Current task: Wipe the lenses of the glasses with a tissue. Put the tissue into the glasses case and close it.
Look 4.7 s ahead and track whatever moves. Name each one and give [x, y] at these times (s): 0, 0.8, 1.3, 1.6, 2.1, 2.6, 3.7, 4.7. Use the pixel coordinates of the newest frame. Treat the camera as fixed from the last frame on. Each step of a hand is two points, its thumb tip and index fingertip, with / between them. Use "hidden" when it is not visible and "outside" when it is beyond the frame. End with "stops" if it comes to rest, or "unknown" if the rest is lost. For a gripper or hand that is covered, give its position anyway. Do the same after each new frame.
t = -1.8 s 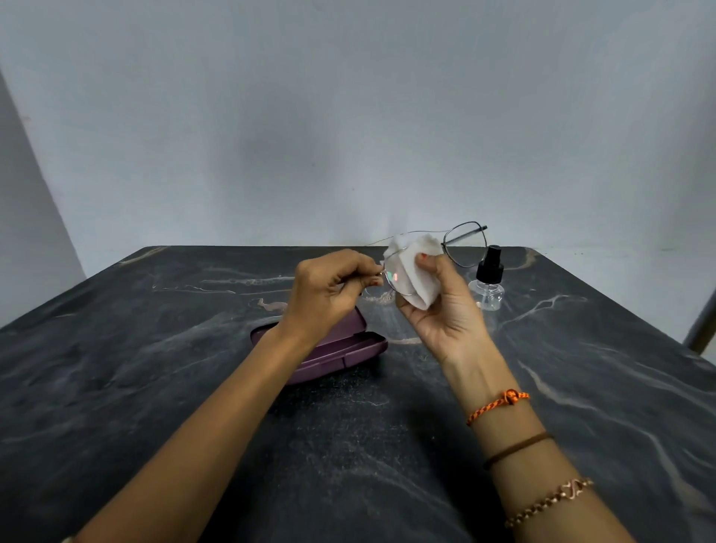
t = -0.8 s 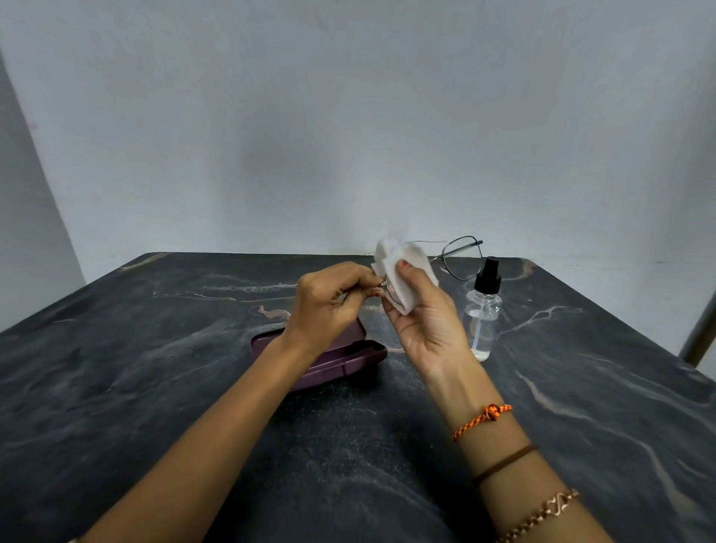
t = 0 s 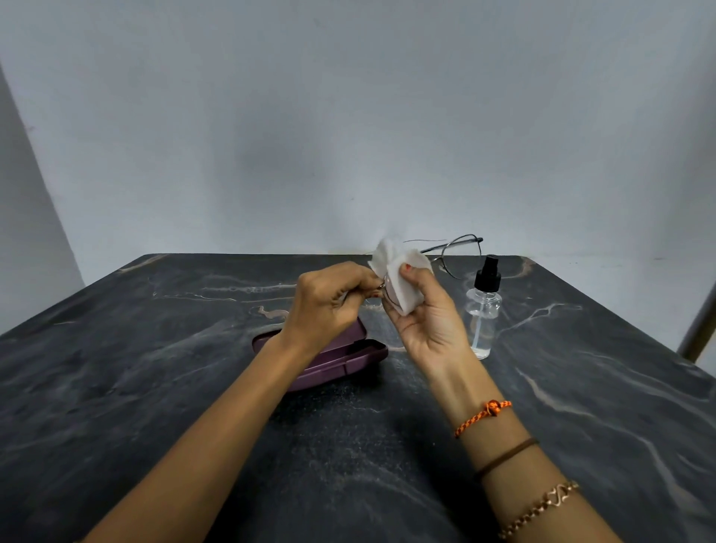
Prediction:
wire-frame glasses: [432, 259] [428, 279] [410, 263] [385, 242] [386, 249] [384, 249] [399, 265] [391, 260]
white tissue: [398, 274] [387, 288] [392, 296] [411, 306] [414, 339] [413, 351] stops
left hand: [368, 284]/[374, 285] [360, 276]/[364, 283] [350, 263]/[347, 256] [321, 249]/[312, 227] [322, 252]/[312, 228] [316, 249]/[305, 227] [335, 260]/[335, 250] [335, 245]/[337, 226]
right hand: [394, 267]/[398, 262] [373, 286]/[382, 273] [377, 291]/[378, 276] [396, 306]/[401, 292] [416, 316]/[419, 305] [416, 316]/[413, 306] [463, 255]/[443, 258] [437, 259]/[431, 266]

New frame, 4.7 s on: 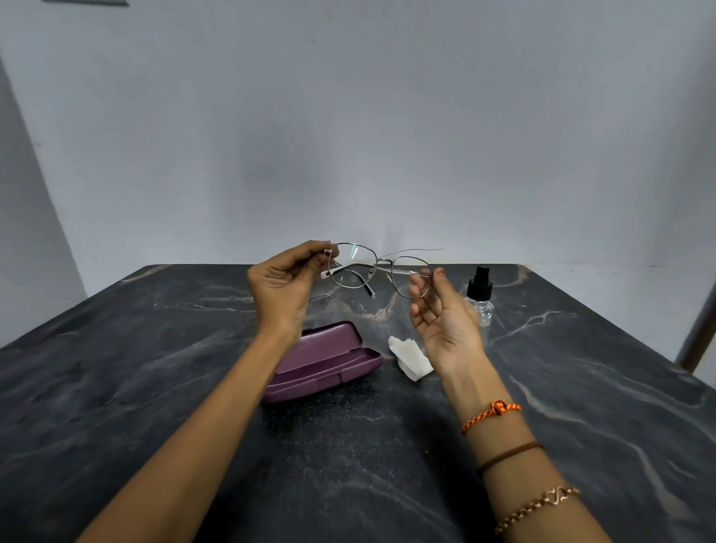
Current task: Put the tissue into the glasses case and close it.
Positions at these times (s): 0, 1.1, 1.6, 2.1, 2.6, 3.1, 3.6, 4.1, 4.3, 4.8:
wire-frame glasses: [383, 270] [339, 288] [174, 350] [152, 380] [150, 385] [154, 388] [147, 396] stops
left hand: [329, 256]/[330, 238] [284, 287]/[285, 276] [113, 352]/[117, 346] [99, 368]/[104, 365] [93, 371]/[102, 359] [86, 377]/[100, 365] [119, 365]/[107, 327] [317, 356]/[305, 330] [309, 349]/[304, 338] [291, 342]/[295, 334]
right hand: [429, 268]/[423, 276] [387, 286]/[388, 290] [235, 331]/[229, 342] [208, 362]/[188, 372] [200, 362]/[191, 389] [171, 372]/[215, 337] [172, 379]/[160, 334] [380, 346]/[385, 322] [390, 357]/[395, 336] [402, 352]/[414, 343]

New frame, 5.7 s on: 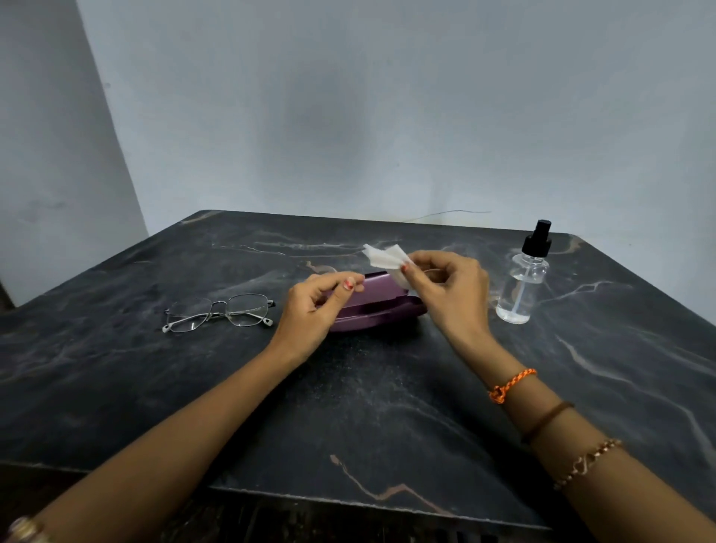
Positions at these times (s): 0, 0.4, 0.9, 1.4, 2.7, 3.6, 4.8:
white tissue: [389, 261] [348, 266] [366, 270] [364, 286] [376, 312] [379, 315] [383, 321]
left hand: [354, 278]/[368, 273] [342, 270]/[350, 272] [333, 275]/[327, 276] [320, 276]/[339, 268] [339, 307]/[347, 300] [368, 323]/[354, 327] [367, 342]/[336, 347]
right hand: [404, 261]/[403, 254] [373, 277]/[371, 273] [398, 262]/[412, 250] [405, 270]/[396, 269] [409, 303]/[407, 304] [397, 307]/[388, 301] [390, 337]/[398, 315]

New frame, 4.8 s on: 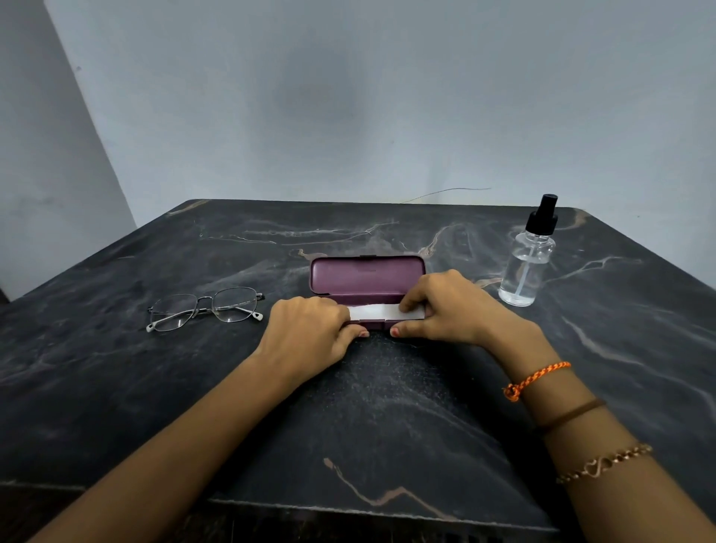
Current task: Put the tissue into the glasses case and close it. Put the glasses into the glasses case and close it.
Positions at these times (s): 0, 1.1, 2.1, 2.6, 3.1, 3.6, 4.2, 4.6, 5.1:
wire-frame glasses: [206, 309] [206, 309] [217, 306] [215, 290] [332, 249] [369, 264] [376, 289] [375, 296] [373, 303]
left hand: [363, 333]/[330, 339] [290, 245]/[288, 226] [147, 308]/[166, 302] [141, 298]/[159, 284] [255, 256]/[267, 226] [304, 267]/[317, 241] [316, 289]/[329, 267] [314, 291]/[330, 273] [319, 297]/[335, 282]
right hand: [386, 326]/[395, 302] [359, 291]/[359, 257] [287, 317]/[282, 310] [291, 293]/[286, 290] [397, 231]/[390, 227] [423, 252]/[416, 246] [427, 277]/[422, 277] [426, 288]/[422, 291] [425, 294]/[420, 296]

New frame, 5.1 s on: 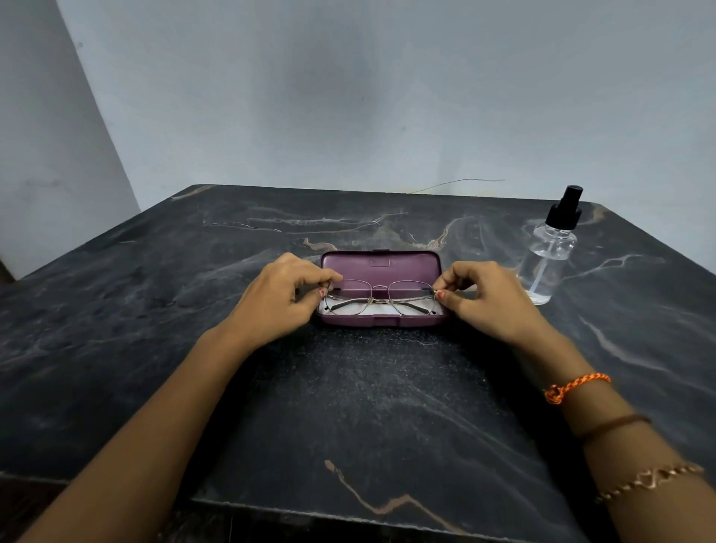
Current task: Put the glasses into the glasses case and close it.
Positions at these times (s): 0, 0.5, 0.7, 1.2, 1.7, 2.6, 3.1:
purple glasses case: [381, 290] [381, 290] [381, 290] [385, 292] [387, 290] [386, 304] [384, 305]
left hand: [324, 289]/[341, 274] [348, 312]/[345, 282] [348, 311]/[344, 281] [349, 314]/[332, 228] [355, 313]/[331, 228] [354, 319]/[367, 269] [363, 313]/[368, 276]
right hand: [435, 289]/[430, 292] [429, 283]/[436, 270] [418, 281]/[445, 235] [409, 334]/[438, 234] [409, 332]/[425, 245] [402, 329]/[392, 277] [405, 325]/[394, 279]

